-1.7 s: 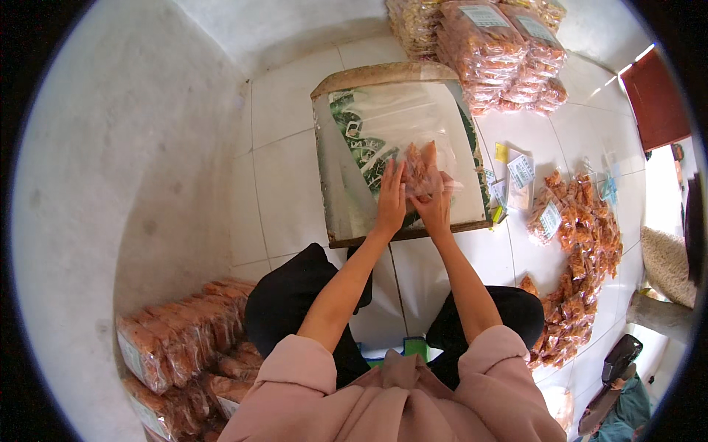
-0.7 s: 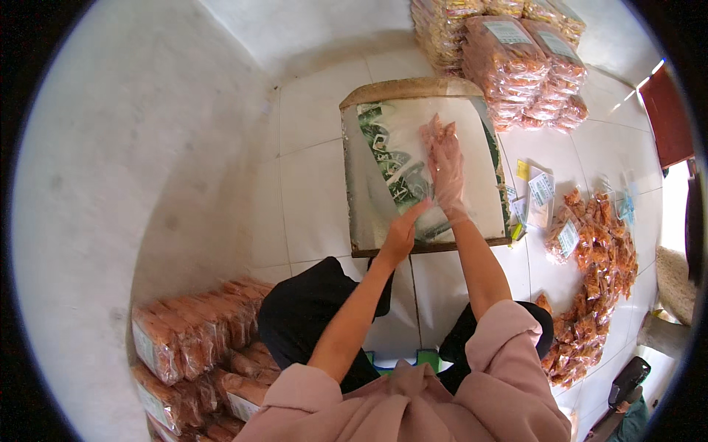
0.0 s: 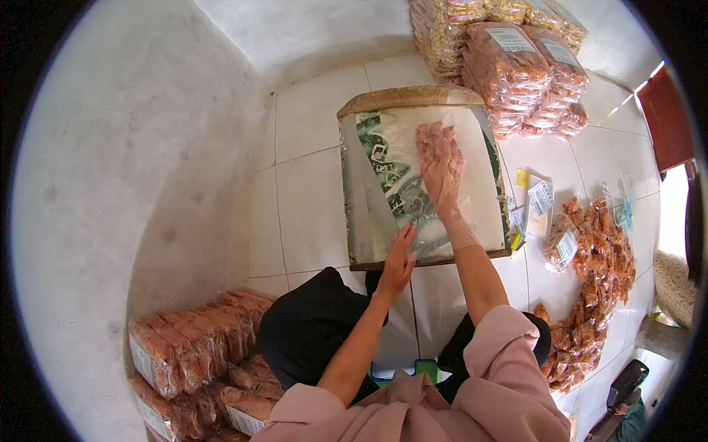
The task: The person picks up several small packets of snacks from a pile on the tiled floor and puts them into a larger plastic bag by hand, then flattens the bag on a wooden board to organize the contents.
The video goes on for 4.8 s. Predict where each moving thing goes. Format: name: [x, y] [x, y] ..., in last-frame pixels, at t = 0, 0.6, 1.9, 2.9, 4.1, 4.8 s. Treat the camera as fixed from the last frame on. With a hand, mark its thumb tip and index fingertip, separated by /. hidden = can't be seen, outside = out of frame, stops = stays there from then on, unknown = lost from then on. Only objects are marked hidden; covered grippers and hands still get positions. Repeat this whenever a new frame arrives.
bunch of small orange snack packets: hidden hidden [530, 307] [531, 281] [528, 284] [545, 288]
left hand: [415, 251]/[414, 228] [491, 279]/[466, 232] [531, 304]/[534, 289] [542, 276]/[538, 275] [539, 287]/[534, 276] [558, 286]/[553, 274]
right hand: [428, 158]/[443, 136] [477, 276]/[489, 259] [534, 306]/[541, 302] [515, 313]/[524, 312] [506, 334]/[515, 324] [566, 306]/[580, 301]

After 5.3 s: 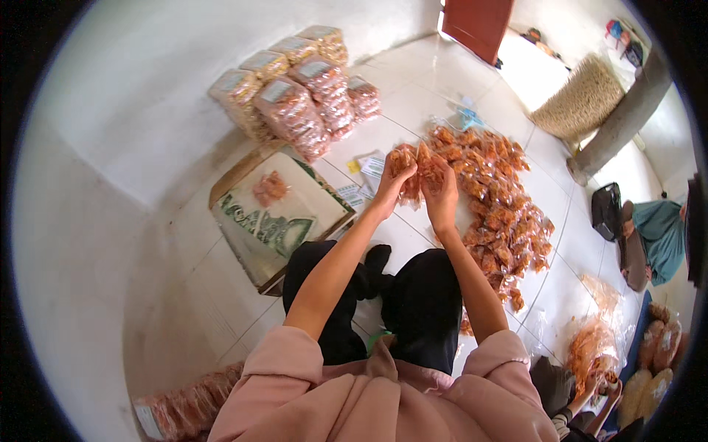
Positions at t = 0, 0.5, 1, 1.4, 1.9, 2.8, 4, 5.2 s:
bunch of small orange snack packets: [412, 172] [312, 182] [280, 190] [282, 195] [268, 204] [342, 255] [293, 233] [267, 217]
left hand: [417, 165]/[408, 152] [295, 166]/[300, 158] [274, 185]/[273, 172] [270, 184]/[275, 173] [267, 192]/[258, 182] [316, 257]/[303, 247] [290, 246]/[285, 246] [262, 227]/[260, 227]
right hand: [425, 183]/[434, 164] [318, 206]/[319, 165] [287, 214]/[292, 173] [289, 217]/[293, 174] [278, 224]/[276, 183] [343, 267]/[360, 244] [299, 235]/[304, 226] [277, 229]/[271, 208]

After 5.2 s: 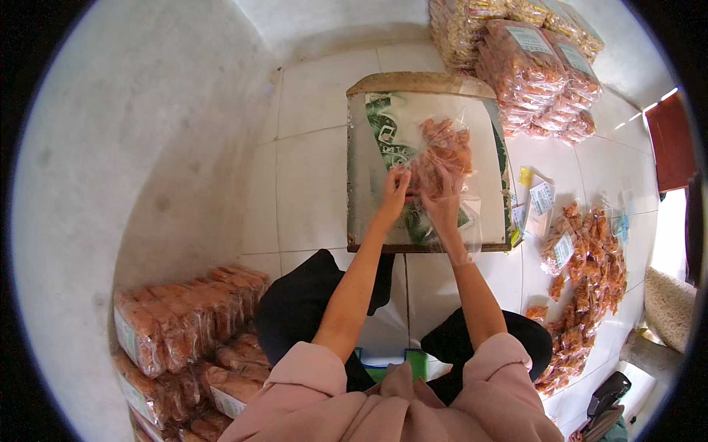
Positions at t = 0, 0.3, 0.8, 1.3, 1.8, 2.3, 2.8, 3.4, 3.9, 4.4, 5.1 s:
large clear plastic bag: [445, 180] [446, 178] [437, 176] [434, 170] [432, 177] stops
bunch of small orange snack packets: [431, 175] [431, 169] [417, 158] [414, 143] [420, 149] stops
bunch of small orange snack packets: [537, 313] [537, 313] [537, 313] [537, 313] [537, 313] [537, 313] [538, 315] [547, 316] [613, 296] [485, 266] [439, 242]
left hand: [410, 171]/[402, 163] [415, 172]/[405, 154] [410, 171]/[394, 152] [413, 169]/[394, 148] [472, 222]/[454, 182] [550, 294]/[559, 271] [531, 312]/[539, 303] [550, 314]/[546, 308] [606, 309]/[605, 291] [445, 222]/[439, 194] [446, 238]/[454, 222]
right hand: [425, 188]/[440, 163] [416, 184]/[438, 161] [412, 184]/[439, 165] [416, 181]/[430, 161] [453, 266]/[464, 249] [590, 327]/[598, 322] [523, 330]/[530, 328] [550, 316]/[547, 314] [608, 317]/[609, 301] [490, 265]/[488, 255] [436, 240]/[440, 228]

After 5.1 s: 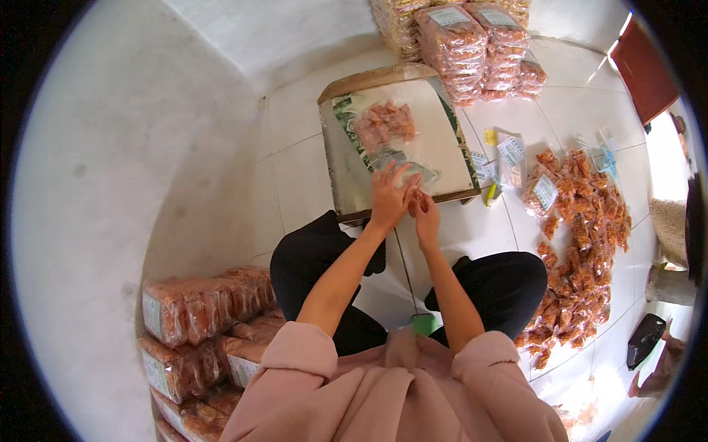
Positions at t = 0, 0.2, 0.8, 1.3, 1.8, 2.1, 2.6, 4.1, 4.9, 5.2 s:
large clear plastic bag: [394, 148] [419, 159] [410, 174] [410, 168] [410, 166] [412, 167] [409, 166] [413, 165] [415, 165] [411, 159]
bunch of small orange snack packets: [397, 119] [397, 119] [415, 143] [412, 138] [412, 136] [414, 136] [413, 135] [418, 135] [420, 136] [413, 128]
bunch of small orange snack packets: [373, 128] [373, 128] [389, 156] stops
bunch of small orange snack packets: [417, 201] [436, 179] [421, 172] [412, 164] [412, 159] [415, 161] [413, 155] [414, 161] [420, 165] [413, 156]
left hand: [416, 190]/[420, 176] [431, 201]/[434, 183] [396, 124]/[392, 121] [392, 124]/[387, 126] [392, 124]/[389, 123] [394, 124]/[389, 119] [392, 123]/[390, 119] [397, 125]/[394, 125] [410, 125]/[404, 111] [410, 131]/[404, 111]
right hand: [413, 199]/[417, 191] [425, 187]/[434, 177] [416, 178]/[415, 163] [407, 164]/[414, 145] [404, 159]/[411, 150] [408, 164]/[417, 153] [407, 160]/[409, 150] [422, 175]/[417, 160] [427, 167]/[436, 159] [422, 151]/[426, 141]

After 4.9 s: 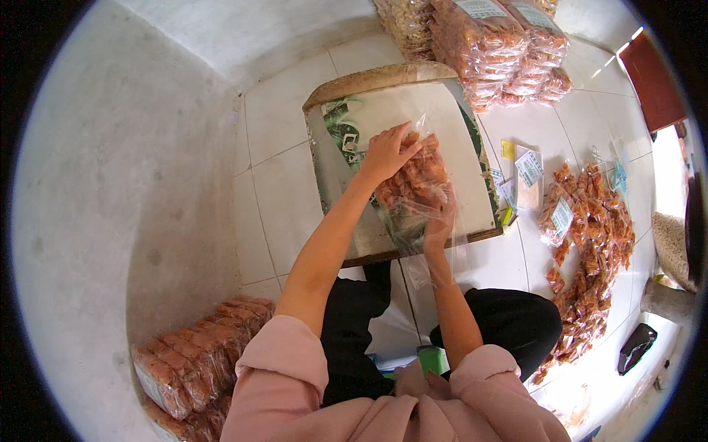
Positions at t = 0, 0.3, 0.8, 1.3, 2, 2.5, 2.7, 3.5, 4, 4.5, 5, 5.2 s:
large clear plastic bag: [419, 192] [415, 185] [422, 181] [417, 182] [417, 180] [413, 178] [425, 180] [414, 181] [414, 178] [413, 177] stops
bunch of small orange snack packets: [428, 159] [420, 149] [423, 144] [423, 146] [422, 140] [420, 142] [433, 143] [424, 145] [424, 143] [423, 139] stops
bunch of small orange snack packets: [427, 194] [419, 185] [423, 178] [420, 181] [418, 175] [413, 173] [426, 177] [412, 197] [415, 180] [414, 177] [416, 168] [414, 167]
left hand: [415, 145]/[407, 123] [416, 152]/[407, 124] [423, 155]/[421, 126] [398, 141]/[392, 125] [406, 148]/[392, 125] [410, 147]/[391, 121] [412, 143]/[394, 118] [410, 146]/[401, 122] [417, 158]/[411, 126] [415, 158]/[407, 121] [410, 153]/[405, 121] [410, 153]/[402, 120]
right hand: [436, 197]/[446, 186] [430, 179]/[435, 165] [436, 169]/[440, 153] [434, 186]/[443, 175] [428, 168]/[429, 149] [423, 162]/[427, 159] [434, 169]/[432, 169] [410, 210]/[423, 186] [407, 185]/[413, 169] [410, 181]/[413, 173] [412, 169]/[416, 160] [410, 168]/[415, 160]

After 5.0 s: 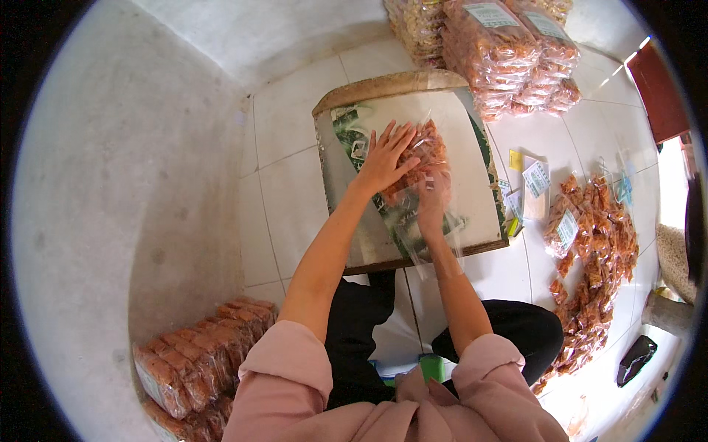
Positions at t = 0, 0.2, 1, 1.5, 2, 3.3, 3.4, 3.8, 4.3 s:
bunch of small orange snack packets: [396, 188] [395, 188] [392, 189] [395, 188] [395, 188] [393, 165] [388, 159] [386, 161] [384, 151]
bunch of small orange snack packets: [426, 177] [425, 175] [420, 180] [433, 183] [430, 179] [413, 161] [410, 160] [409, 161] [422, 162]
left hand: [421, 161]/[417, 128] [421, 162]/[414, 128] [415, 160]/[403, 128] [415, 160]/[405, 128] [415, 157]/[405, 128] [387, 197]/[385, 190] [386, 202]/[386, 192] [380, 192]/[365, 181] [422, 155]/[417, 130]
right hand: [422, 178]/[427, 169] [420, 176]/[425, 169] [414, 187]/[419, 170] [429, 175]/[434, 168] [423, 169]/[427, 168] [395, 200]/[389, 187] [391, 196]/[384, 183] [419, 210]/[425, 194] [424, 177]/[429, 158]

